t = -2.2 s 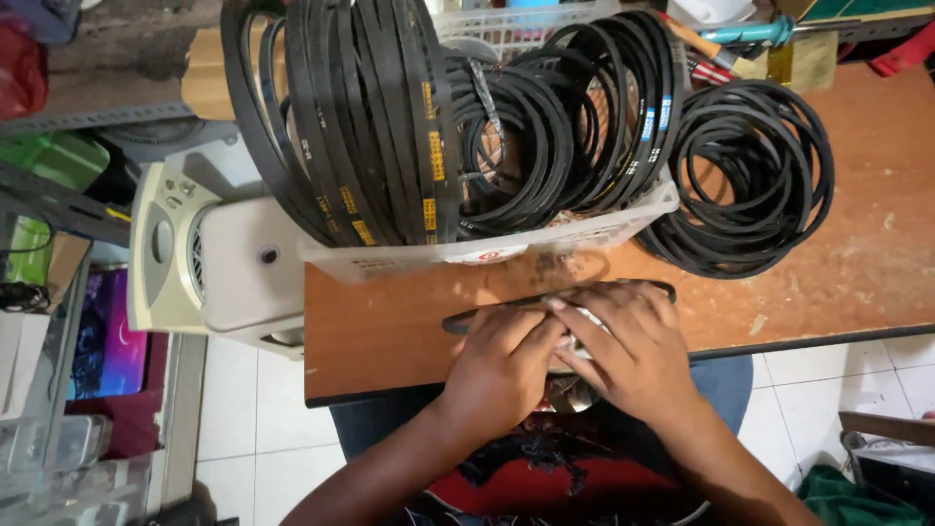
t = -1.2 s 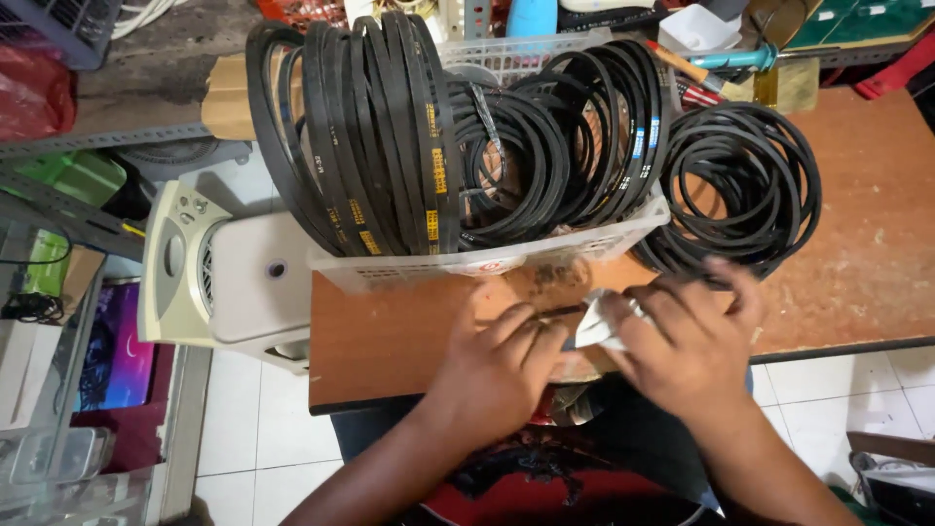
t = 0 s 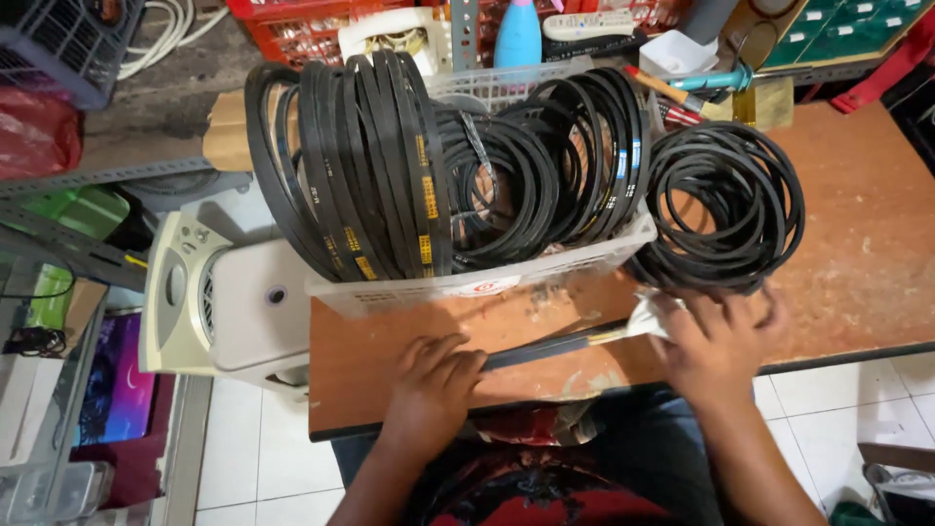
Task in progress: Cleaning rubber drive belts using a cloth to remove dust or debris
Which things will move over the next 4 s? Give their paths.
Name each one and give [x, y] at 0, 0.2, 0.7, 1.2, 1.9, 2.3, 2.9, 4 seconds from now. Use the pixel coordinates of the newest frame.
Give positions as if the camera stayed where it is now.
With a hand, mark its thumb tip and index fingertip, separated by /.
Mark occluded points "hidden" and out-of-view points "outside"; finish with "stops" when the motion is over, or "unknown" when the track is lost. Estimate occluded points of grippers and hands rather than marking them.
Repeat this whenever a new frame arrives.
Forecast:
black rubber drive belt: [577, 338] [587, 334] [567, 335] [569, 315] [565, 328] [551, 337] [536, 320] [577, 313]
white cloth: [647, 317] [646, 320] [649, 315] [612, 306] [573, 337] [625, 317] [607, 307] [633, 295]
left hand: [479, 365]/[481, 359] [536, 370]/[521, 328] [472, 371]/[475, 351] [505, 344]/[510, 334] [534, 358]/[536, 343] [461, 360]/[454, 358] [445, 345]/[448, 333] [503, 344]/[500, 307]
right hand: [652, 305]/[659, 299] [649, 307]/[653, 312] [654, 312]/[659, 304] [615, 297]/[630, 296] [571, 327]/[571, 319] [624, 320]/[632, 305] [609, 318]/[617, 295] [639, 293]/[645, 279]

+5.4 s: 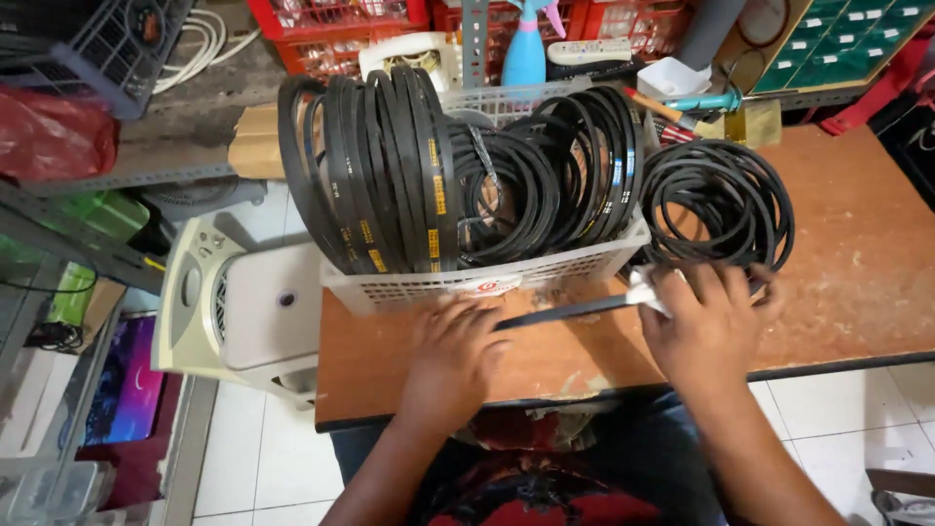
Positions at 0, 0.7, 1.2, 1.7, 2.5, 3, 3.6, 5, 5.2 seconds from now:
black rubber drive belt: [584, 308] [574, 315] [545, 332] [566, 325] [551, 316] [557, 322] [573, 320] [585, 316] [587, 323]
white cloth: [646, 292] [631, 293] [606, 318] [602, 305] [616, 295] [580, 313] [617, 301] [638, 291] [624, 303]
left hand: [503, 342]/[502, 311] [484, 348]/[484, 312] [461, 363]/[469, 348] [509, 349]/[511, 327] [454, 341]/[462, 324] [544, 343]/[549, 318] [514, 344]/[504, 302] [510, 367]/[450, 298] [558, 366]/[512, 290]
right hand: [648, 299]/[649, 281] [635, 288]/[644, 287] [612, 317]/[618, 308] [614, 305]/[624, 296] [625, 306]/[630, 291] [594, 316]/[602, 307] [635, 302]/[632, 285] [641, 307]/[641, 287] [632, 294]/[637, 293]

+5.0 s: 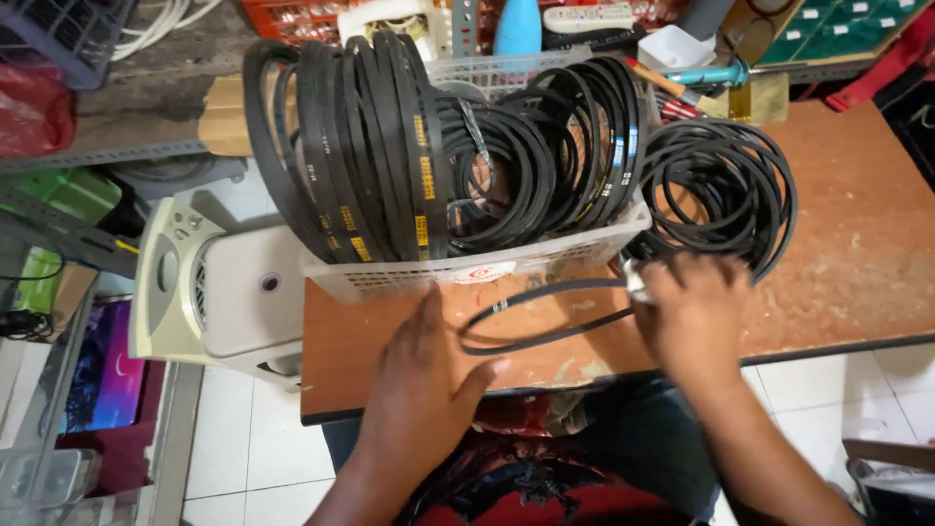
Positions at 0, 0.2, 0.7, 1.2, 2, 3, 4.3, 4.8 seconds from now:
black rubber drive belt: [581, 308] [586, 318] [551, 327] [543, 338] [617, 331] [729, 203] stops
white cloth: [637, 282] [624, 297] [663, 316] [680, 401] [697, 397] [727, 318] [467, 341] [594, 331]
left hand: [505, 365]/[442, 291] [555, 365]/[507, 285] [434, 348]/[444, 332] [411, 318]/[438, 312] [515, 339]/[526, 323] [480, 373]/[489, 363] [443, 344]/[438, 320] [483, 354]/[486, 320]
right hand: [640, 299]/[641, 278] [633, 287]/[638, 286] [658, 315]/[668, 298] [695, 390]/[668, 358] [706, 360]/[688, 366] [723, 271]/[720, 287] [566, 360]/[567, 326] [607, 333]/[603, 309]

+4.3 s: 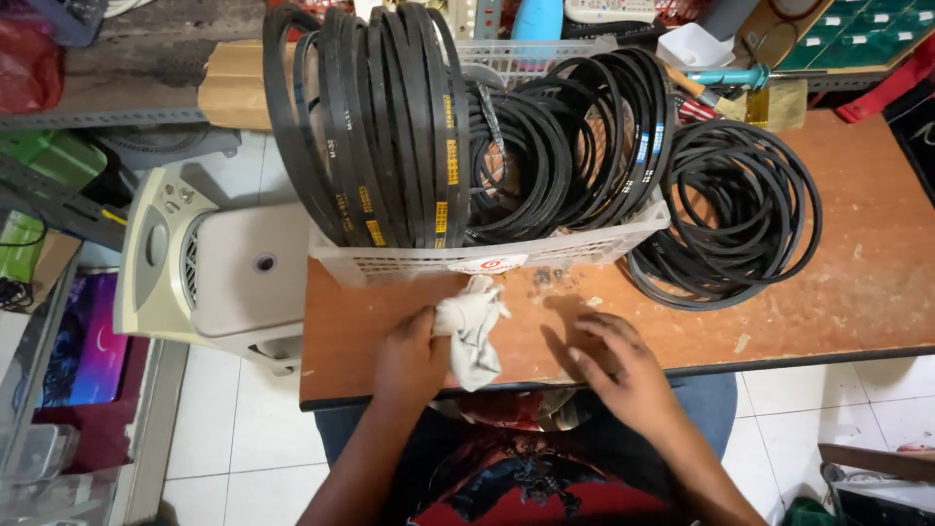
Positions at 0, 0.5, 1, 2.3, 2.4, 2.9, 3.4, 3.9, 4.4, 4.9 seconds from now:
white cloth: [470, 330] [610, 328] [907, 259] [725, 96] stops
left hand: [446, 333]/[442, 308] [492, 344]/[497, 310] [497, 340]/[502, 321] [508, 334]/[503, 310] stops
right hand: [572, 354]/[575, 319] [617, 329]/[615, 304] [906, 261]/[916, 253] [884, 259]/[890, 249] [873, 283]/[862, 284] [769, 222]/[874, 224] [792, 179]/[820, 198] [754, 200]/[749, 205] [723, 216]/[758, 208] [743, 217]/[759, 214]

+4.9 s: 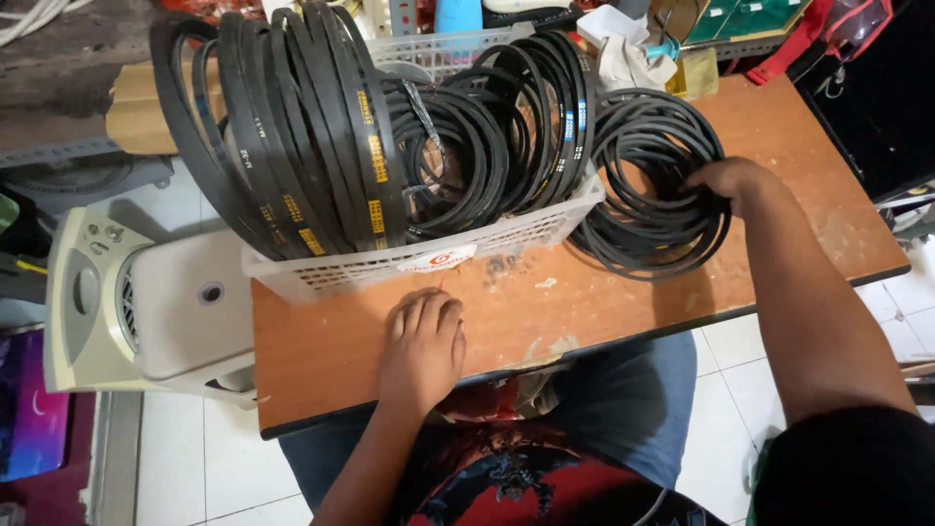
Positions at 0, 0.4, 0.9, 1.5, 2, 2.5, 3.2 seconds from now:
stack of black rubber belts: [652, 183] [669, 200] [671, 228] [705, 236] [747, 242] [688, 111] [458, 102]
left hand: [460, 325]/[460, 308] [459, 327]/[461, 308] [524, 326]/[527, 308] [614, 256]/[608, 246] [666, 303]/[664, 255] [597, 213]/[548, 154] [492, 228]/[436, 186]
right hand: [676, 182]/[690, 178] [709, 201]/[715, 201] [715, 235]/[700, 238] [757, 263]/[748, 262] [803, 272]/[790, 265] [769, 117]/[754, 114] [471, 44]/[481, 18]

